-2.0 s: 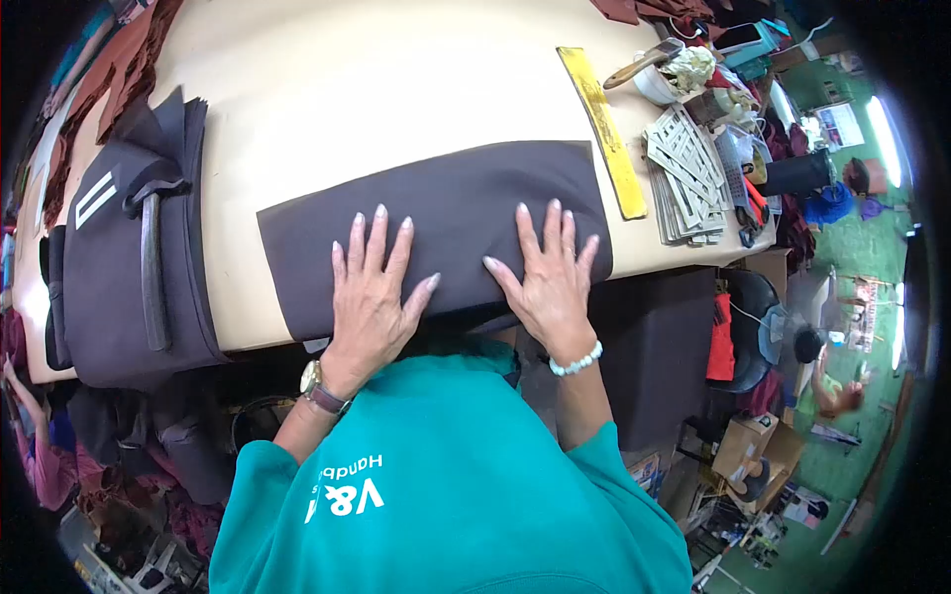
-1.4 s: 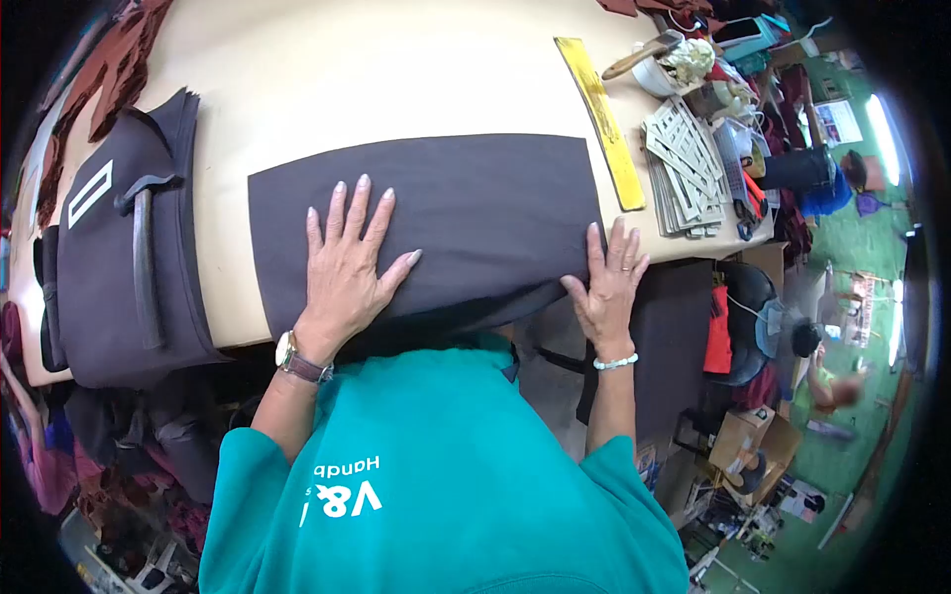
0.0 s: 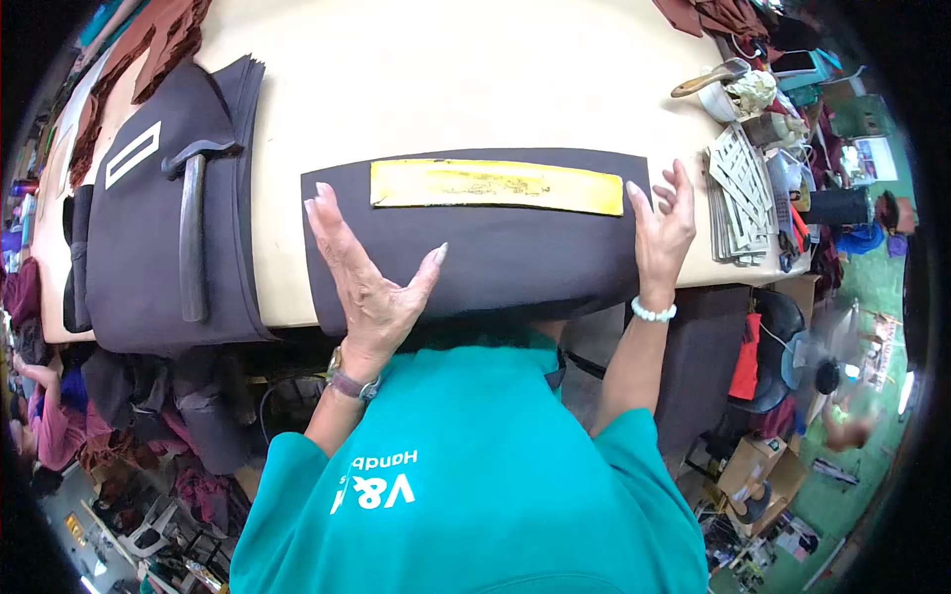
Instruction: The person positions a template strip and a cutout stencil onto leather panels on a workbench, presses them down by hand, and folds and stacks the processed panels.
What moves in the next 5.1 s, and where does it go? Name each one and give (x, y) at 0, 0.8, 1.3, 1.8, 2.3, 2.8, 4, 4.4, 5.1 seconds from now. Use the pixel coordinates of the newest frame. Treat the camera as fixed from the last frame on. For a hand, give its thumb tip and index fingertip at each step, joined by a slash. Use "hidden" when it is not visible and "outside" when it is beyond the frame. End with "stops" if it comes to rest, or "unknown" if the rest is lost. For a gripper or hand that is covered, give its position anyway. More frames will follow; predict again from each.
yellow template strip: (498, 184) (497, 176) (488, 175) (479, 168) (483, 172) (493, 173) (485, 167) (495, 168) (495, 168)
left hand: (435, 252)/(327, 197) (399, 249)/(379, 203) (403, 248)/(376, 205) (406, 246)/(370, 198) (408, 248)/(369, 199) unknown
right hand: (635, 184)/(676, 161) (595, 217)/(610, 191) (588, 217)/(607, 186) (586, 217)/(604, 184) (584, 219)/(603, 185) (584, 218)/(603, 189) (572, 193)/(593, 173) (723, 206)/(731, 199) (844, 216)/(849, 208)

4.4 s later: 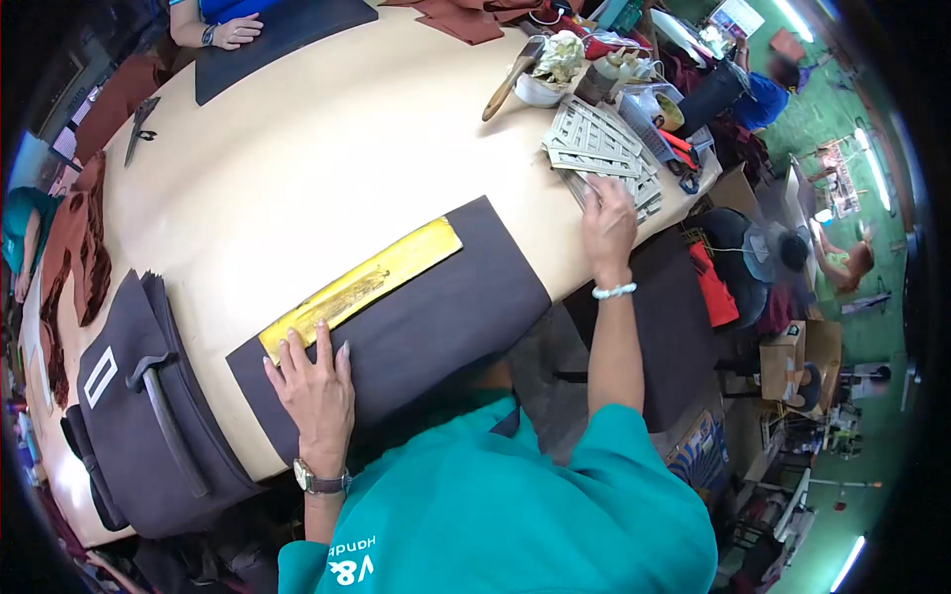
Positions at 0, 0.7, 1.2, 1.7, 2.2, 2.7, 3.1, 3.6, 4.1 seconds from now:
left hand: (342, 351)/(317, 323) (336, 345)/(319, 327) (288, 344)/(272, 302) (311, 359)/(272, 304) (314, 360)/(274, 302) (313, 363)/(275, 301) (317, 373)/(317, 352) (319, 386)/(325, 354) (333, 394)/(334, 363)
right hand: (575, 190)/(581, 177) (686, 116)/(688, 103) (429, 289)/(430, 255) (424, 290)/(429, 257) (434, 287)/(442, 251) (428, 285)/(440, 250) (425, 299)/(424, 291) (402, 324)/(389, 291) (345, 391)/(329, 356)

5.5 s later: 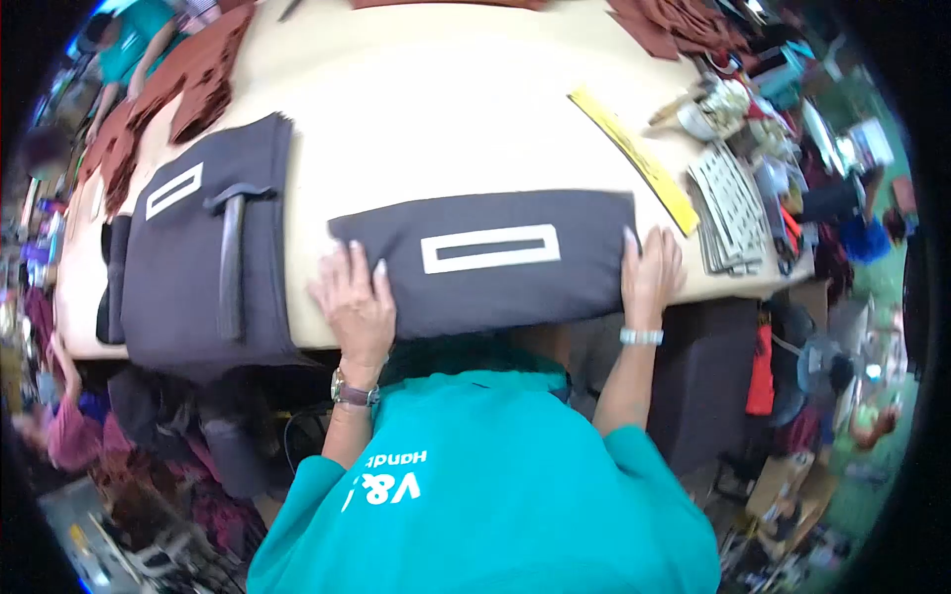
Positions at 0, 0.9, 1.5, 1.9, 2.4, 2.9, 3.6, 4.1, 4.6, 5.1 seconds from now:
dark grey leather panel: (490, 287) (166, 305) (199, 259) (195, 271) (214, 265) (209, 255) stops
dark grey leather panel: (698, 379) (698, 379) (698, 379) (698, 379) (698, 379) (698, 379) (698, 379) (698, 379) (749, 400) (746, 410)
white rectangular slotted stencil: (490, 248) (129, 229) (172, 191) stops
dark metal hammer: (230, 252) hidden hidden hidden hidden (237, 232) (223, 251) stops
left hand: (381, 269)/(357, 242) (76, 272)/(67, 258) (136, 213)/(133, 204) (201, 168)/(184, 159) (207, 167)/(191, 161) (213, 167)/(195, 160) (193, 183)/(202, 160) (413, 254)/(395, 196) (452, 274)/(431, 233) unknown
right hand: (631, 234)/(657, 231) (237, 159)/(232, 125) (243, 156)/(254, 128) (243, 153)/(253, 119) (270, 190)/(250, 155) (272, 172)/(261, 134) (452, 288)/(469, 234) (730, 314)/(733, 321) (738, 316)/(733, 315) (745, 336)/(736, 332)

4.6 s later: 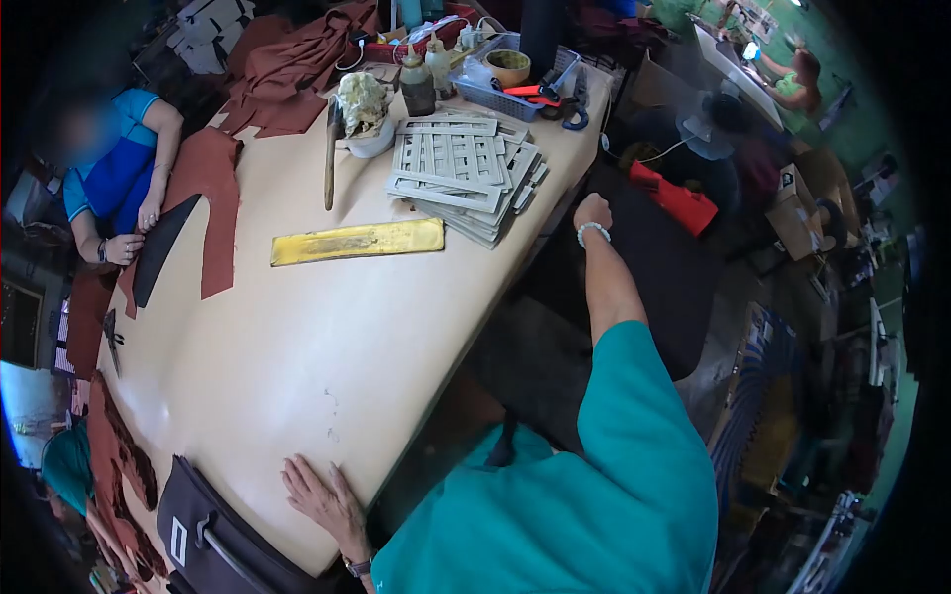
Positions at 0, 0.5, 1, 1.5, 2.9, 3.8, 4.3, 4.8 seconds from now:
dark grey leather panel: (654, 282) (668, 280) (484, 241) (354, 405) (329, 441) (344, 447) (355, 436) (355, 436)
yellow template strip: (358, 241) (358, 241) (358, 241) (358, 241) (331, 245) (298, 452) (297, 446) (284, 424)
right hand: (590, 202)/(587, 205) (615, 206)/(606, 212) (384, 254)/(381, 274) (364, 408)/(360, 365) (328, 239)/(312, 219) (280, 398)/(253, 383) (359, 370)/(349, 341) (353, 371)/(339, 344)

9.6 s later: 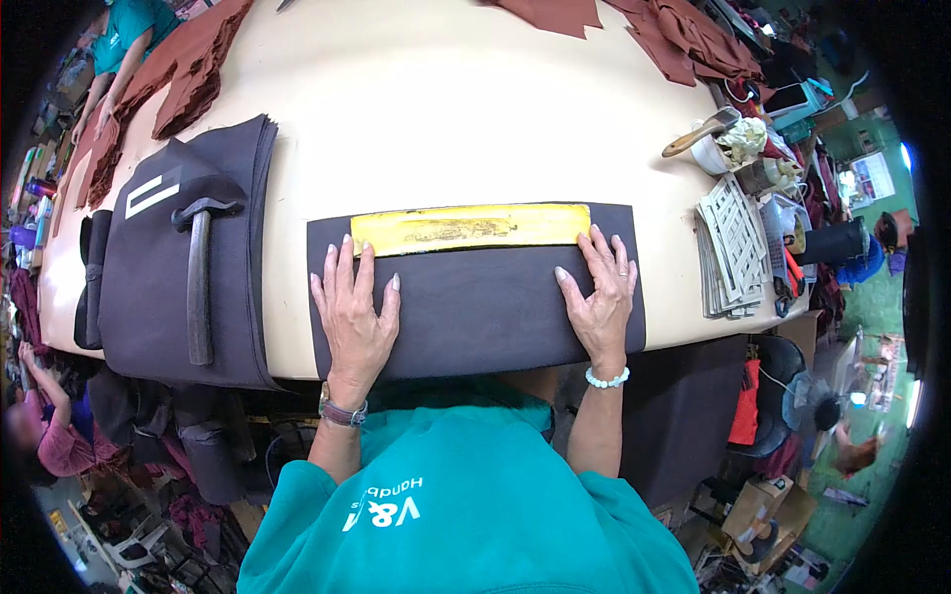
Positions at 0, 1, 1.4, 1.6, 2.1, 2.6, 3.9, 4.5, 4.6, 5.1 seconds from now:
white rectangular slotted stencil: hidden hidden hidden hidden hidden hidden (492, 284) (474, 270) stops
right hand: (561, 274)/(581, 238) (564, 262)/(580, 239) (463, 268)/(481, 236) (459, 275)/(474, 234) (752, 253)/(752, 245) (709, 197)/(711, 200) (561, 255)/(567, 225) (542, 252)/(557, 225) (542, 252)/(558, 225) (552, 269)/(572, 243)

